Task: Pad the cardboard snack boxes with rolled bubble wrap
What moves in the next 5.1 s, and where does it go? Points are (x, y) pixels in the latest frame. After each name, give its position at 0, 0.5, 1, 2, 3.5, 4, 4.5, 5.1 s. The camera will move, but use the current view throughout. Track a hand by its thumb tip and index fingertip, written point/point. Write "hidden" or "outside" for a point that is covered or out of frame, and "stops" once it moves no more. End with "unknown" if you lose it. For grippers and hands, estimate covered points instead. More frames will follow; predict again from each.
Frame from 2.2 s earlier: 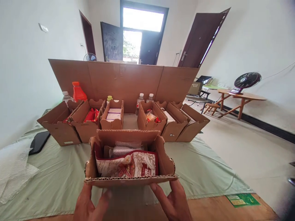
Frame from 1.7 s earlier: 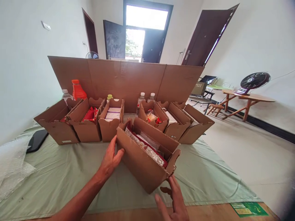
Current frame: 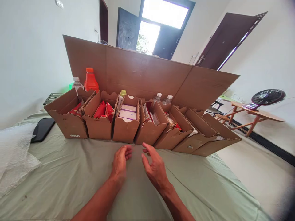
cardboard box with white and purple packs: (127, 120) (126, 122) (156, 171) (158, 150) stops
bubble wrap sheet: hidden hidden hidden outside outside (52, 177) (99, 202) outside
left hand: (125, 145)/(131, 146) (102, 134)/(102, 134) (114, 136)/(115, 135) (123, 164)/(121, 152) outside/(7, 154) unknown
right hand: (143, 154)/(141, 143) (132, 132)/(128, 133) (212, 204)/(205, 179) unknown

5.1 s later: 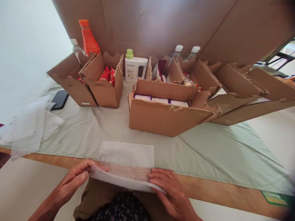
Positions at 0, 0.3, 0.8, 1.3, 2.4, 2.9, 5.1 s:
cardboard box with white and purple packs: (166, 110) (166, 110) (166, 110) (166, 110) (166, 110) (166, 110) (195, 92)
bubble wrap sheet: (125, 166) (127, 160) (125, 156) (129, 156) (133, 158) (139, 163) (136, 72)
left hand: (87, 175)/(99, 168) (103, 163)/(103, 158) (104, 152)/(100, 139) (114, 160)/(119, 148) (110, 159)/(111, 146) (113, 160)/(123, 159) (129, 104)/(126, 89)
right hand: (156, 185)/(150, 181) (154, 164)/(152, 162) (153, 155)/(155, 148) (146, 166)/(138, 159) (159, 157)/(159, 149) (178, 172)/(162, 169) (219, 122)/(215, 101)

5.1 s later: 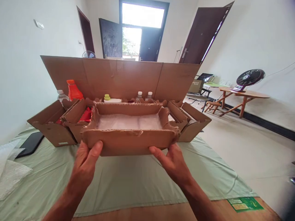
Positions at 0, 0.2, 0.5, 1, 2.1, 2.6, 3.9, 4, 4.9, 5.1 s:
cardboard box with white and purple packs: (129, 132) (120, 139) (96, 165) (95, 149) (109, 109) stops
cardboard box with bright red snack bags: (79, 120) (79, 120) (79, 120) (79, 120) (79, 120) (79, 120) (121, 143) (122, 141) (120, 142) (120, 142)
left hand: (98, 141)/(98, 129) (83, 158)/(85, 140) (83, 191)/(59, 175) (104, 193)/(78, 173) (109, 149)/(101, 139) (81, 155)/(78, 147) (95, 156)/(97, 146) (99, 153)/(100, 143) outside outside
right hand: (151, 145)/(152, 131) (144, 153)/(144, 138) (121, 158)/(121, 137) (115, 141)/(117, 130) (120, 146)/(116, 144) (95, 132)/(95, 123) (140, 159)/(140, 153) (140, 157)/(141, 151) unknown

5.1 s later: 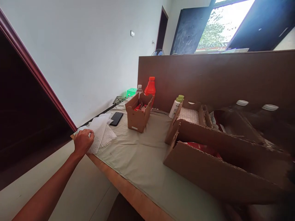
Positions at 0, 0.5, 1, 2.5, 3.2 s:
bubble wrap sheet: (85, 132) (172, 195) outside outside outside
left hand: (93, 132)/(95, 133) outside (176, 215)/(182, 212) (174, 210)/(185, 194) (173, 200)/(177, 207)

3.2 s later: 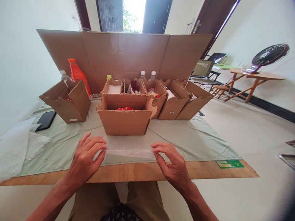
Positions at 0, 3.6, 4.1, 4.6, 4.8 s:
bubble wrap sheet: (129, 150) (125, 160) (125, 159) (124, 160) (125, 163)
left hand: (102, 149)/(106, 151) (106, 161)/(111, 160) (107, 161)/(111, 159) (106, 161)/(111, 160) (103, 168)/(108, 158)

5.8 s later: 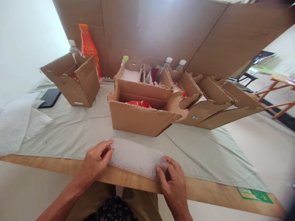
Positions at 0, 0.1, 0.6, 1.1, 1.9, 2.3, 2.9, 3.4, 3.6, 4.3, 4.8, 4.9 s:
bubble wrap sheet: (137, 158) (138, 158) (136, 160) (126, 178) (126, 155) (127, 155) (127, 157) (129, 156) (127, 154) (125, 150) (121, 163) (121, 168)
left hand: (111, 149)/(114, 143) (113, 147)/(116, 141) (111, 153)/(109, 158) (122, 142)/(128, 134) (115, 170)/(119, 169) (117, 165)/(121, 160) (117, 168)/(120, 158) (119, 167)/(122, 158) (119, 167)/(121, 157) (117, 159)/(120, 154) (118, 173)/(125, 164) (119, 173)/(126, 164)
right hand: (160, 166)/(160, 167) (160, 165)/(161, 163) (159, 158)/(158, 160) unknown

